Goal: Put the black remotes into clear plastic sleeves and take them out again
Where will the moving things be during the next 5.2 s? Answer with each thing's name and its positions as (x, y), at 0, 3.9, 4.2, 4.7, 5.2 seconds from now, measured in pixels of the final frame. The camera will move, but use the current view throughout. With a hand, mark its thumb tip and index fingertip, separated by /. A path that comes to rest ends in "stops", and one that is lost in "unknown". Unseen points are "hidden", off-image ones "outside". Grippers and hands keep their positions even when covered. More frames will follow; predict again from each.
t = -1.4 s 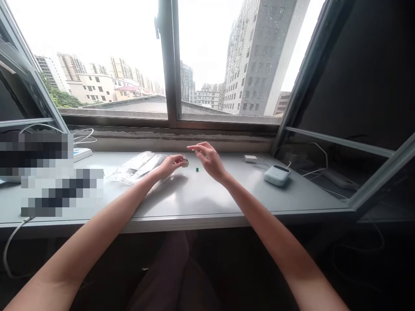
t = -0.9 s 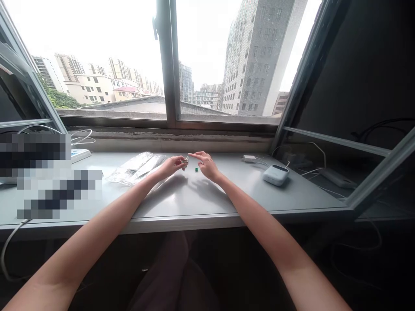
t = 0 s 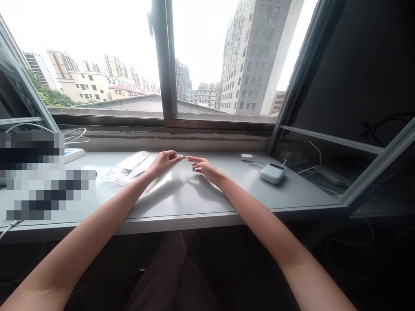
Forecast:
small green connector block: (193, 168) (193, 168) (193, 168) (191, 155) (188, 159)
left hand: (184, 157)/(177, 163) (183, 170)/(180, 168) (183, 167)/(179, 167) (185, 167)/(182, 167) (186, 167)/(184, 167)

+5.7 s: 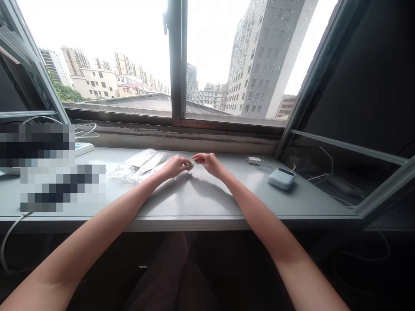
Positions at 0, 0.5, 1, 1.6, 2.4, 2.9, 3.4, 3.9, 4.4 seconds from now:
small green circuit board: (191, 165) (192, 166) (193, 168) (192, 169) (194, 163) (187, 159) outside outside hidden
left hand: (192, 168)/(192, 167) (193, 169)/(193, 168) (194, 171)/(194, 171) (194, 173)/(193, 173) (198, 172)/(195, 172) (192, 164)/(191, 167) (26, 173)/(14, 176) (21, 176)/(12, 179) unknown
right hand: (199, 162)/(191, 161) (196, 163)/(193, 166) (196, 164)/(199, 171) (195, 166)/(203, 175) (197, 164)/(202, 173) (195, 160)/(199, 173) (179, 179)/(185, 184) (181, 178)/(185, 187) (182, 181)/(184, 190)

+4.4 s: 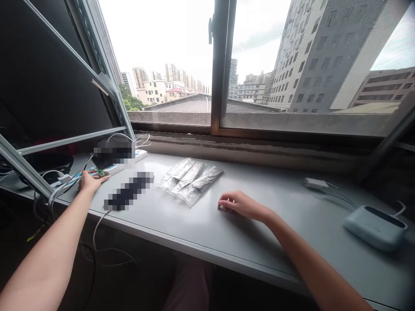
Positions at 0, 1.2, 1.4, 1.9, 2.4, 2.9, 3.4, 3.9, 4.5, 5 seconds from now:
black remote control: (205, 181) (205, 181) (205, 181) (211, 173) (216, 168) (216, 164) (216, 167) (219, 164) (225, 164) (223, 165)
clear plastic sleeve: (202, 185) (202, 185) (202, 185) (212, 177) (220, 171) (220, 166) (222, 169) (223, 165) (226, 165) (223, 164)
right hand: (219, 202)/(221, 211) (229, 194)/(221, 195) (231, 194)/(222, 194) (232, 190)/(223, 190) (235, 174)/(233, 175) (234, 174)/(231, 173) (239, 171)/(235, 171) (239, 173)/(234, 174) (244, 170)/(236, 167) (235, 178)/(228, 177)

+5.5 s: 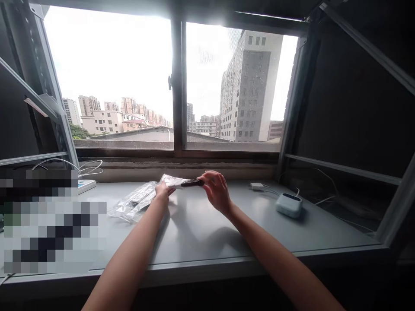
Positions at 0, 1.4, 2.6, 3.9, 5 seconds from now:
black remote control: (187, 182) (210, 196) (207, 197) stops
black remote control: (145, 200) (145, 200) (155, 198) (186, 183) (194, 180)
clear plastic sleeve: (141, 204) (141, 204) (146, 203) (186, 183) (192, 179)
right hand: (203, 183)/(198, 180) (211, 191)/(210, 187) (208, 192)/(207, 190) (200, 186)/(196, 185) (204, 185)/(199, 183)

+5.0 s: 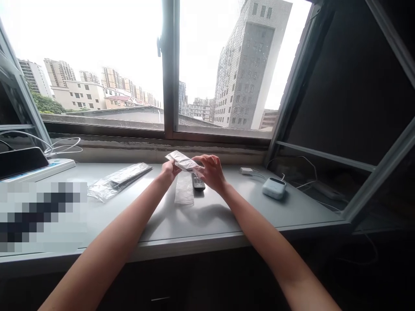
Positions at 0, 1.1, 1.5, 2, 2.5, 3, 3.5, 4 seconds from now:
black remote control: (185, 162) (219, 160) (209, 177) (213, 175) (208, 178) stops
clear plastic sleeve: (183, 162) (172, 177) (178, 179) (184, 185) stops
left hand: (174, 161)/(179, 157) (170, 167)/(171, 165) (174, 168)/(171, 164) (183, 177)/(185, 169) (187, 177)/(182, 170) (191, 181)/(185, 173) (191, 185)/(188, 179) (169, 168)/(167, 162)
right hand: (195, 169)/(189, 167) (223, 152)/(219, 155) (211, 176)/(206, 172) (210, 180)/(212, 164) (204, 183)/(203, 170) (204, 181)/(204, 171) (203, 183)/(203, 171) (204, 172)/(209, 160)

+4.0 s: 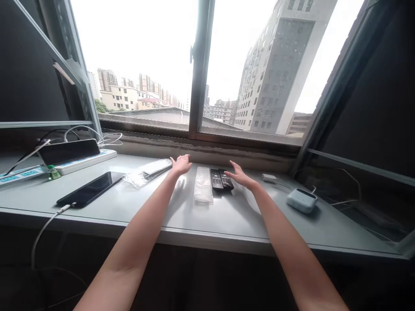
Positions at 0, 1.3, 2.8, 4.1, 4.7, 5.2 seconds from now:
black remote control: (157, 168) hidden (201, 160) (199, 160) (215, 152) (245, 156)
clear plastic sleeve: (150, 172) hidden (202, 160) (188, 159) (176, 160) (195, 178)
right hand: (223, 171)/(229, 160) (221, 173)/(222, 162) (216, 165)/(214, 162) (218, 161)/(217, 157) (235, 150)/(234, 147) (260, 153)/(260, 154)

